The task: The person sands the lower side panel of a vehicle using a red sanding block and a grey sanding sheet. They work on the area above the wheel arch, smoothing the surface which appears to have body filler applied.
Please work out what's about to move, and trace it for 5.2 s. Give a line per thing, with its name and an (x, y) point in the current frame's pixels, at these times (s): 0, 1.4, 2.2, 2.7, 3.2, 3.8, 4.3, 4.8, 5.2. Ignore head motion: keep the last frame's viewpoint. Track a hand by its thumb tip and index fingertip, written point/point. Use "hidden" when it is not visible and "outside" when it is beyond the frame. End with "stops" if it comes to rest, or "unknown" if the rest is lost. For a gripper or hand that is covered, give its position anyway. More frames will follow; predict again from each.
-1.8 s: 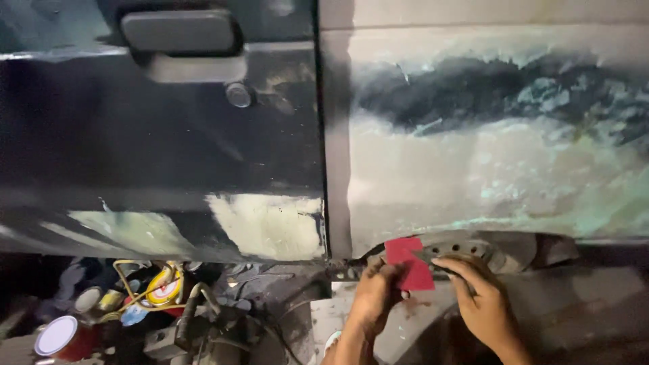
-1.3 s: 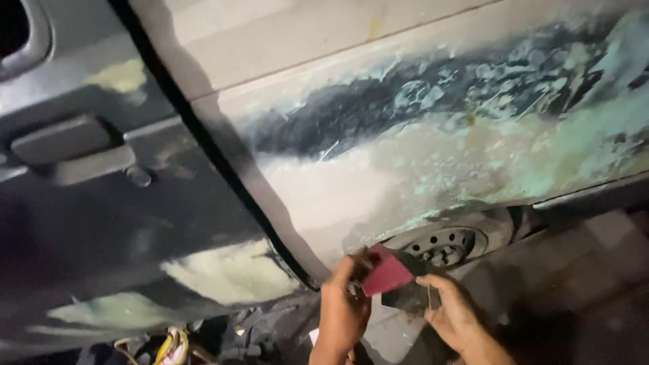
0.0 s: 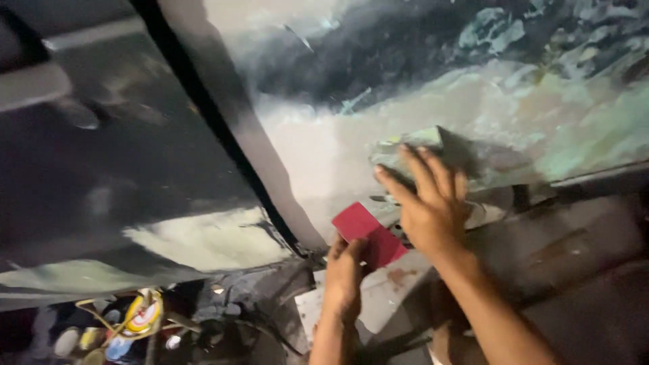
red plastic spreader card: (369, 236) (351, 233) (375, 241) (380, 242) (370, 245) (380, 259) (374, 262) (371, 256) (360, 225)
grey metal putty scraper: (409, 157) (416, 181) (472, 233) (479, 225) (407, 228) (410, 256) (406, 263) (403, 246) (422, 228)
left hand: (363, 245)/(361, 233) (346, 233)/(329, 228) (369, 239)/(373, 234) (374, 237)/(376, 237) (368, 230)/(359, 229) (385, 250)/(387, 243) (383, 254)/(378, 240) (371, 237)/(375, 230) (360, 241)/(364, 222)
right hand: (408, 187)/(377, 174) (424, 211)/(386, 187) (486, 211)/(450, 217) (472, 213)/(438, 211) (445, 245)/(426, 211) (434, 246)/(407, 256) (447, 264)/(397, 257) (441, 250)/(411, 243) (440, 232)/(430, 228)

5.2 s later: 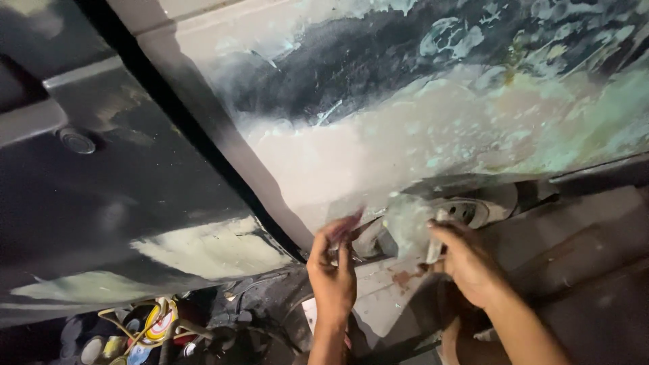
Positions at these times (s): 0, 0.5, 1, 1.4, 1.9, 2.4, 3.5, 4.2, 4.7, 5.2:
red plastic spreader card: (346, 226) (368, 239) (368, 241) (352, 228) (369, 246) (374, 245) (365, 238) (374, 242) stops
grey metal putty scraper: (413, 227) (421, 231) (385, 236) (406, 238) (417, 231) (404, 235) (419, 228) (413, 218) stops
left hand: (347, 242)/(349, 223) (356, 252)/(368, 239) (353, 239)/(365, 239) (350, 247)/(355, 249) (360, 258)/(374, 246) (361, 245)/(363, 246) (348, 251)/(362, 230) (365, 245)/(364, 251) (368, 246)/(361, 261) (368, 249)/(354, 265)
right hand: (430, 230)/(421, 226) (429, 223)/(426, 221) (410, 247)/(391, 230) (408, 242)/(407, 226) (427, 225)/(421, 225) (417, 246)/(406, 229) (432, 229)/(429, 224) (421, 232)/(422, 215) (420, 235)/(424, 219) (417, 236)/(415, 223)

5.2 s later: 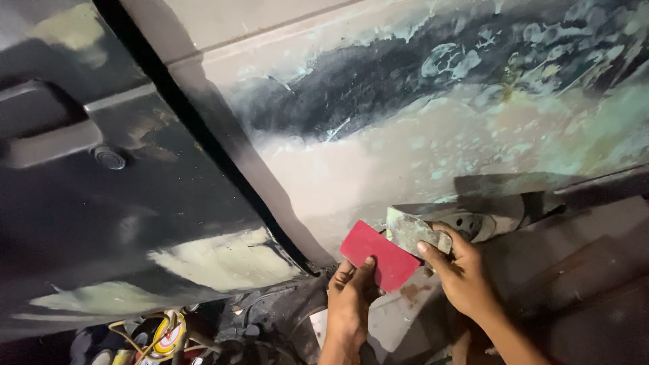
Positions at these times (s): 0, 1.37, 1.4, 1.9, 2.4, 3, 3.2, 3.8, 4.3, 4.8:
red plastic spreader card: (379, 255) (359, 242) (356, 242) (375, 245) (375, 249) (359, 243) (357, 245) (355, 244) (349, 247) (342, 247)
grey metal putty scraper: (417, 233) (411, 245) (414, 239) (428, 221) (424, 230) (425, 229) (430, 224) (425, 230) (415, 238) (406, 244)
left hand: (374, 258)/(361, 274) (354, 247)/(354, 244) (351, 247)/(352, 241) (368, 249)/(373, 252) (368, 250)/(353, 276) (350, 244)/(349, 259) (346, 246)/(348, 261) (346, 245)/(351, 257) (339, 246)/(343, 256) (333, 247)/(338, 260)
right hand: (423, 246)/(420, 233) (413, 252)/(416, 238) (419, 247)/(422, 233) (437, 231)/(444, 222) (432, 238)/(434, 223) (429, 237)/(432, 226) (440, 232)/(445, 220) (435, 239)/(438, 225) (422, 247)/(425, 232) (414, 253)/(416, 237)

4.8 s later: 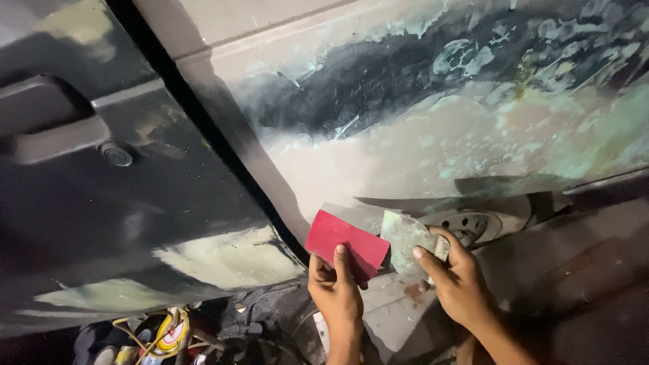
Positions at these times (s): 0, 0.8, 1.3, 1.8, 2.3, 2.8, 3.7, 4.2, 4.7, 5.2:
red plastic spreader card: (347, 246) (382, 237) (364, 247) (380, 259) (363, 243) (391, 248) (369, 254) (395, 248) (399, 273) (427, 264)
grey metal putty scraper: (412, 244) (427, 236) (419, 274) (437, 241) (428, 250) (429, 245) (426, 256) (430, 252) (458, 221) (418, 176)
left hand: (338, 247)/(343, 260) (368, 254)/(367, 243) (356, 256)/(358, 241) (364, 256)/(373, 249) (356, 250)/(355, 261) (371, 272)/(396, 246) (356, 251)/(357, 253) (381, 267)/(402, 252) (397, 283)/(398, 275) (407, 287)/(409, 293)
right hand: (420, 253)/(421, 237) (444, 247)/(443, 238) (439, 279)/(424, 260) (432, 253)/(426, 236) (429, 255)/(427, 234) (435, 239)/(445, 239) (432, 265)/(421, 249) (443, 255)/(437, 254) (479, 227)/(477, 225) (417, 192)/(417, 160)

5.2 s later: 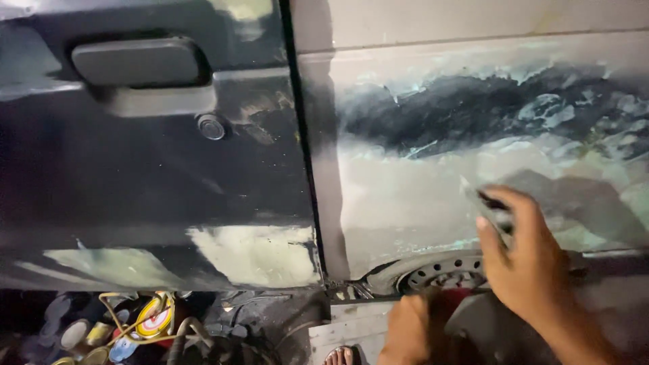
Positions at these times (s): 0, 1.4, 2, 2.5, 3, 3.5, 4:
red plastic spreader card: (444, 298) (444, 304) (401, 284) (437, 271) (464, 291) (432, 304) (402, 270)
grey metal putty scraper: (488, 208) (462, 161) (442, 221) (453, 302) (465, 309) (458, 288) (461, 290)
left hand: (421, 317)/(422, 324) (431, 324)/(440, 297) (395, 282)/(396, 282) (429, 282)/(438, 268) (448, 297)/(465, 293) (421, 293)/(422, 283) (388, 272)/(381, 285)
right hand: (485, 223)/(489, 193) (482, 185)/(462, 150) (448, 255)/(421, 226) (461, 298)/(459, 295) (471, 291)/(461, 287) (476, 304)/(462, 285) (470, 298)/(464, 280)

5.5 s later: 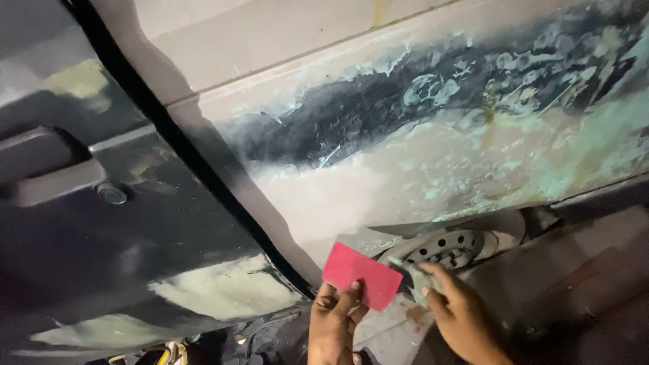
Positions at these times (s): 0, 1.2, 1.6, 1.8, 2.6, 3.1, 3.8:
red plastic spreader card: (362, 276) (380, 288) (371, 287) (357, 277) (380, 283) (384, 300) (384, 283)
grey metal putty scraper: (418, 278) (428, 259) (392, 284) (417, 290) (436, 284) (412, 276) (436, 288)
left hand: (357, 282)/(352, 275) (375, 289)/(375, 279) (362, 292)/(362, 286) (349, 287)/(345, 280) (364, 295)/(374, 281) (373, 296)/(377, 290) (369, 290)/(378, 279)
right hand: (426, 291)/(420, 269) (437, 280)/(441, 258) (416, 298)/(393, 280) (419, 298)/(413, 276) (449, 284)/(451, 284) (423, 292)/(421, 273) (450, 289)/(447, 287)

